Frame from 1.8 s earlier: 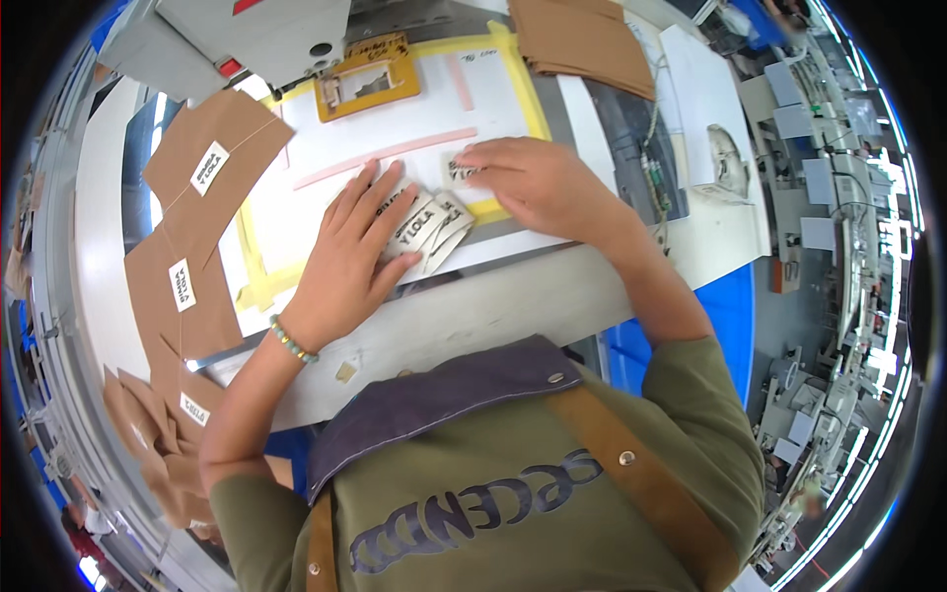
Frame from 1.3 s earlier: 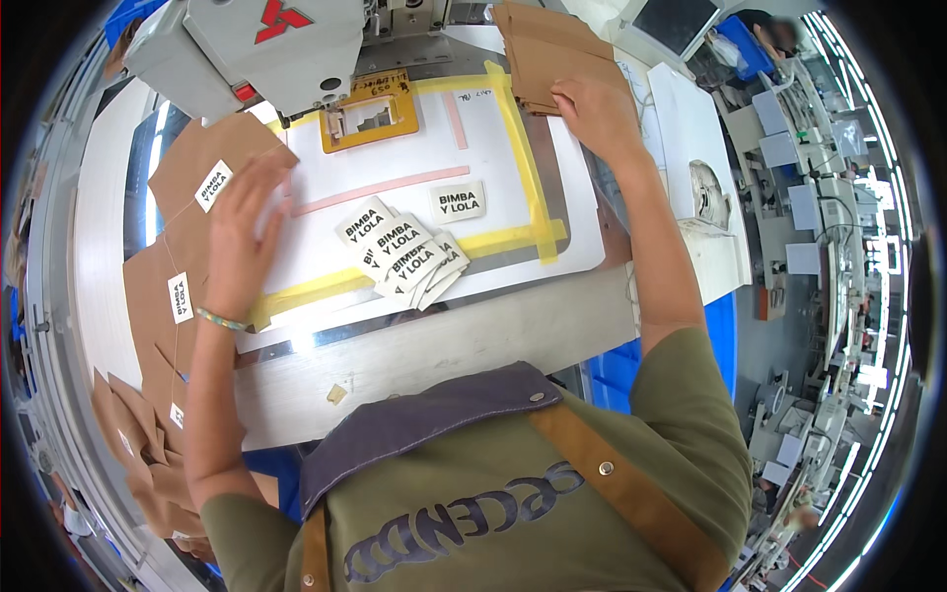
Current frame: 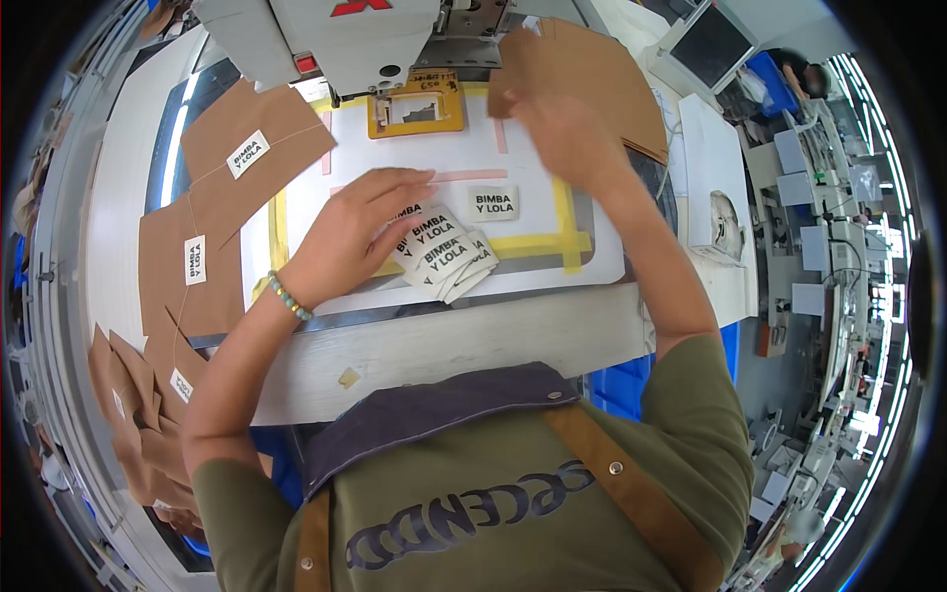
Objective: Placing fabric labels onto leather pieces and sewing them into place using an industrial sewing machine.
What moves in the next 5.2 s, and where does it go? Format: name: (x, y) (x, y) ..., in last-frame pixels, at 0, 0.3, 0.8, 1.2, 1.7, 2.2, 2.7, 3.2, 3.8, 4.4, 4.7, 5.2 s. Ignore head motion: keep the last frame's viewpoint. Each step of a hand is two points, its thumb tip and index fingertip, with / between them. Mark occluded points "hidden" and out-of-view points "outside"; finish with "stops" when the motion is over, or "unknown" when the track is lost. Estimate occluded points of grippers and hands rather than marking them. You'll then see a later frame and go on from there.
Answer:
brown leather piece: (550, 77) (491, 103) (420, 128) (412, 129) stops
white BIMBA Y LOLA label: hidden hidden hidden hidden hidden hidden hidden hidden hidden hidden (443, 233) (422, 217)
left hand: (411, 228)/(432, 191) (422, 177)/(428, 166) (338, 180)/(353, 158) (346, 212)/(355, 162) (345, 221)/(349, 175) (342, 222)/(346, 170) (344, 222)/(347, 171) (333, 225)/(339, 177) (331, 226)/(339, 176) (410, 279)/(428, 193) (405, 264)/(415, 183) (391, 226)/(396, 173)
right hand: (531, 126)/(517, 113) (470, 180)/(462, 167) (471, 174)/(467, 134) (494, 191)/(485, 147) (517, 194)/(506, 143) (500, 215)/(493, 161) (501, 215)/(491, 163) (543, 140)/(541, 102) (654, 47)/(667, 50) (469, 259)/(459, 209) (509, 199)/(505, 169) (446, 208)/(441, 197)

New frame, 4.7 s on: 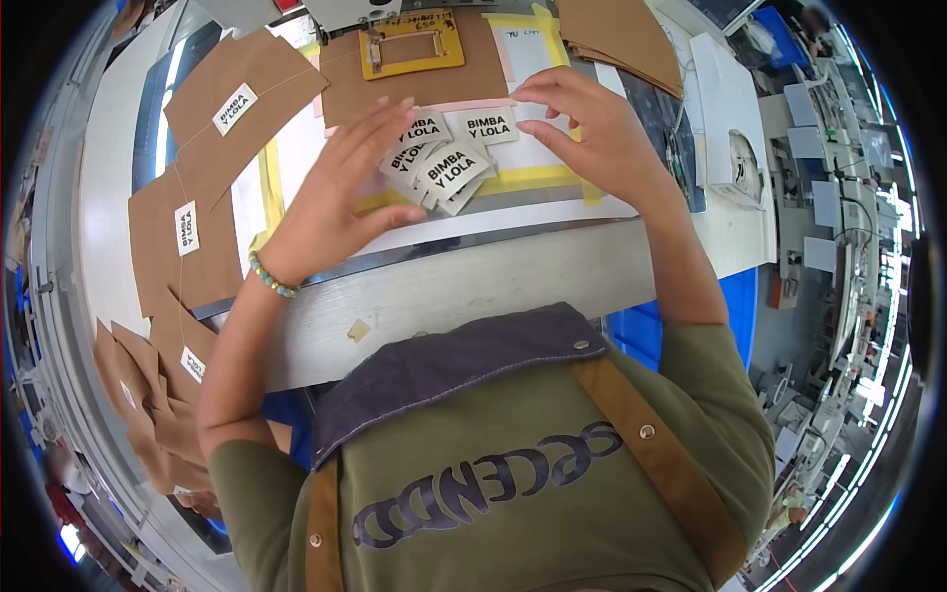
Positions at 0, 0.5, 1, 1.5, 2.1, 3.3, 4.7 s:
white BIMBA Y LOLA label: (453, 169) (427, 155) (399, 47) (403, 51) (402, 51) (391, 53) (432, 31)
left hand: (413, 205)/(419, 116) (395, 167)/(397, 110) (363, 115)/(355, 69) (406, 114)/(398, 65) (401, 106)/(393, 62) (383, 101)/(365, 60) (346, 115)/(344, 68)
right hand: (523, 130)/(517, 100) (454, 144)/(448, 133) (444, 48)/(433, 39) (443, 71)/(424, 56) (473, 70)/(443, 55) (448, 66)/(410, 60) (434, 55)/(401, 49)

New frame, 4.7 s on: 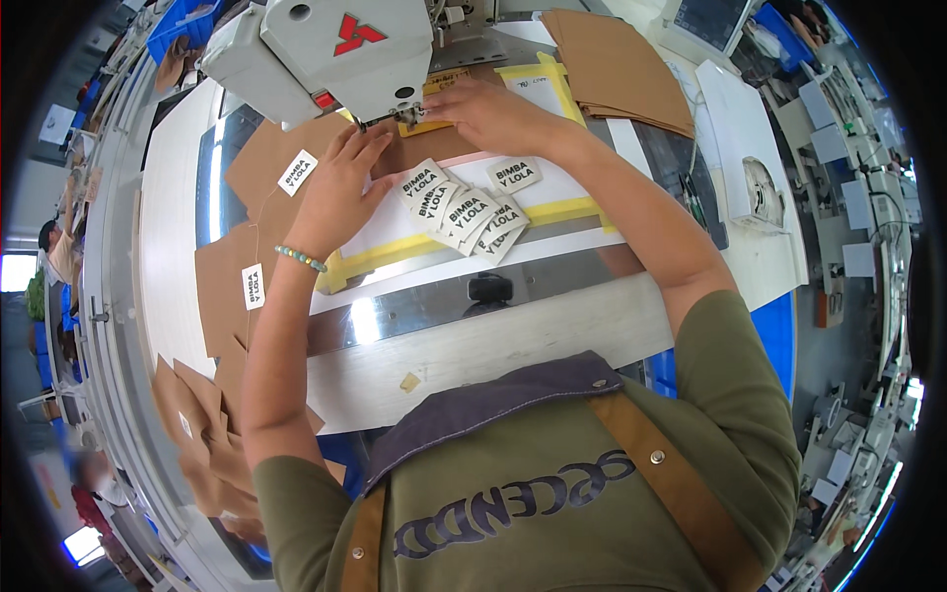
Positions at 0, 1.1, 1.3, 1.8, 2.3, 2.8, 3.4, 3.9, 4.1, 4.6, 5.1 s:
brown leather piece: (436, 121) (436, 121) (436, 121) (436, 121) (436, 121) (436, 121) (462, 132) (442, 148) (376, 164) (293, 165) (292, 159)
white BIMBA Y LOLA label: (425, 107) (425, 107) (425, 107) (425, 107) (425, 107) (425, 107) (425, 107) (457, 146) (380, 172) (284, 168) (286, 165)
brown leather piece with label: (289, 166) (289, 166) (289, 166) (289, 166) (289, 166) (289, 166) (289, 166) (319, 182) (276, 208) (204, 239) (208, 241)
left hand: (392, 177)/(386, 137) (438, 144)/(438, 123) (436, 145)/(438, 121) (436, 142)/(442, 119) (420, 138)/(421, 114) (386, 170)/(378, 125) (413, 182)/(411, 139) (408, 200)/(414, 189) (336, 221)/(339, 215) (242, 215)/(247, 184) (402, 181)/(418, 152)
right hand: (460, 120)/(432, 117) (557, 47)/(543, 41) (556, 49)/(541, 42) (557, 51)/(543, 44) (514, 111)/(501, 97) (495, 147)/(487, 125) (529, 157)/(535, 143) (524, 165)/(522, 162) (525, 174)/(524, 170) (602, 96)/(600, 89) (618, 68)/(611, 71)

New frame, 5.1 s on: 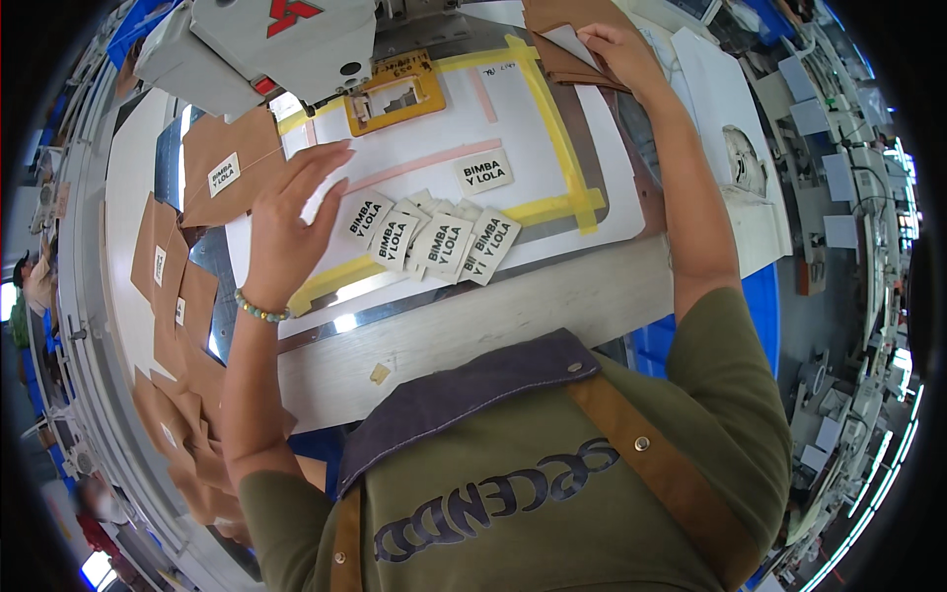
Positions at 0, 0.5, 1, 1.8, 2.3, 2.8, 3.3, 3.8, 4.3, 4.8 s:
brown leather piece: (589, 37) (590, 39) (584, 33) (500, 75) (399, 114) (388, 124) stops
white BIMBA Y LOLA label: (484, 172) (484, 172) (484, 172) (484, 172) (484, 172) (484, 172) (484, 172) (484, 172) (484, 172) (385, 108)
left hand: (331, 185)/(344, 151) (444, 159)/(456, 122) (425, 171)/(432, 135) (451, 149)/(467, 100) (352, 172)/(354, 165) (335, 216)/(333, 172) (338, 219)/(333, 173) (339, 220)/(333, 179) (331, 216)/(327, 181) (344, 190)/(343, 150)
right hand: (580, 36)/(573, 40) (505, 99)/(504, 93) (552, 52)/(548, 43) (475, 151)/(458, 145) (499, 131)/(487, 116) (489, 168)/(470, 119) (493, 164)/(471, 122) (497, 174)/(475, 136) (499, 186)/(479, 157) (414, 112)/(409, 108)

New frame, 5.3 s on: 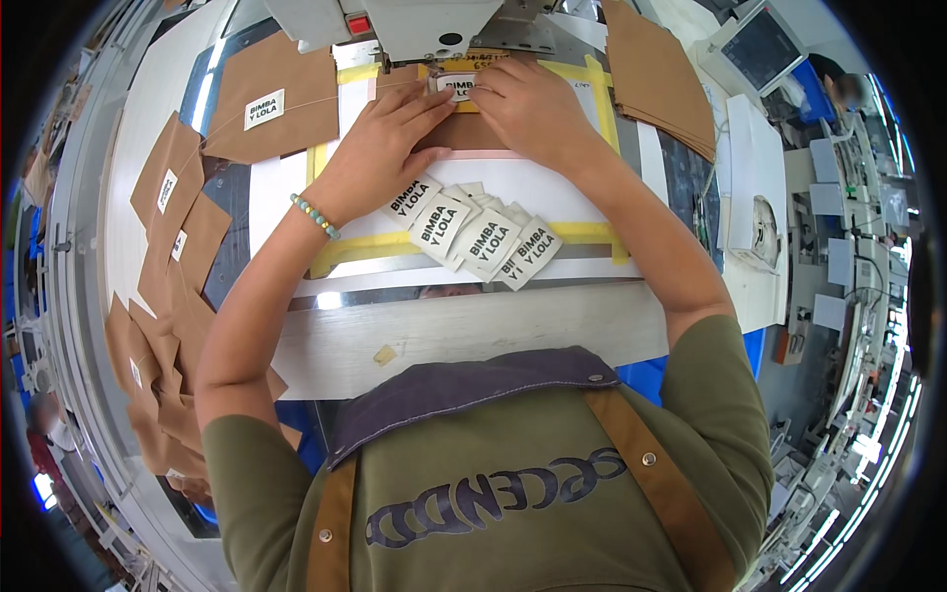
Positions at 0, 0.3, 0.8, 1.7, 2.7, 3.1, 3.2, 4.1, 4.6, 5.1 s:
white BIMBA Y LOLA label: (457, 89) (466, 86) (459, 88) (459, 88) (490, 85) stops
left hand: (438, 150)/(452, 101) (438, 147)/(448, 97) (434, 134)/(446, 94) (401, 136)/(410, 95) (406, 146)/(419, 102) (425, 135)/(437, 89) (432, 131)/(444, 89) (441, 125)/(455, 95) (443, 110)/(458, 81) (376, 128)/(383, 79)
right hand: (483, 111)/(480, 97) (491, 134)/(486, 100) (483, 117)/(487, 98) (488, 105)/(455, 100) (583, 79)/(568, 48) (627, 58)/(616, 44) (629, 56)/(617, 45) (630, 58)/(616, 46) (617, 70)/(607, 59) (523, 125)/(522, 99)

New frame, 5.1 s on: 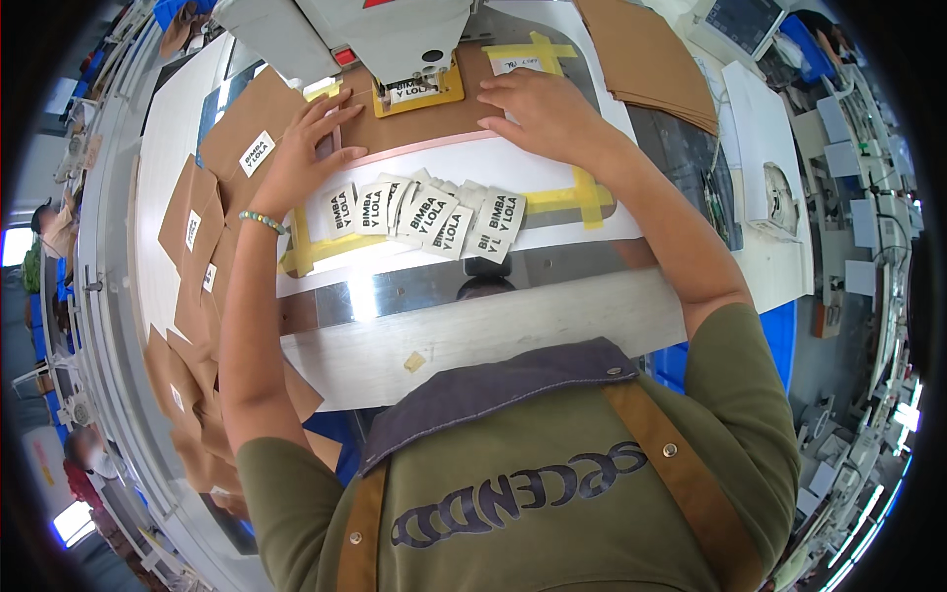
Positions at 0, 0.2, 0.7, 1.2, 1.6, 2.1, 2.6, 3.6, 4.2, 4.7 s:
brown leather piece: (257, 144) (257, 144) (257, 144) (208, 171) (201, 181) stops
brown leather piece: (419, 104) (419, 104) (424, 100) (286, 138) stops
brown leather piece: hidden hidden hidden (624, 66) (626, 64) (621, 37) (541, 68) (518, 80) (514, 76) (454, 97)
white BIMBA Y LOLA label: (256, 152) (256, 152) (256, 152) (209, 178) (198, 185) stops
white BIMBA Y LOLA label: (413, 89) (413, 89) (425, 96) (281, 147) (271, 144) stops
left hand: (356, 150)/(356, 105) (360, 143)/(362, 108) (374, 134)/(384, 117) (239, 198)/(248, 179) (279, 200)/(289, 160) (457, 233)/(472, 172) (492, 143)/(507, 107) (457, 136)/(466, 128) (451, 141)/(462, 128) (406, 157)/(414, 143)
right hand: (488, 123)/(485, 99) (486, 126)/(483, 99) (498, 142)/(491, 134) (525, 146)/(516, 137) (609, 84)/(608, 74) (617, 56)/(614, 46) (516, 147)/(505, 140) (559, 38)/(569, 38) (555, 26)/(563, 30) (622, 53)/(616, 34)

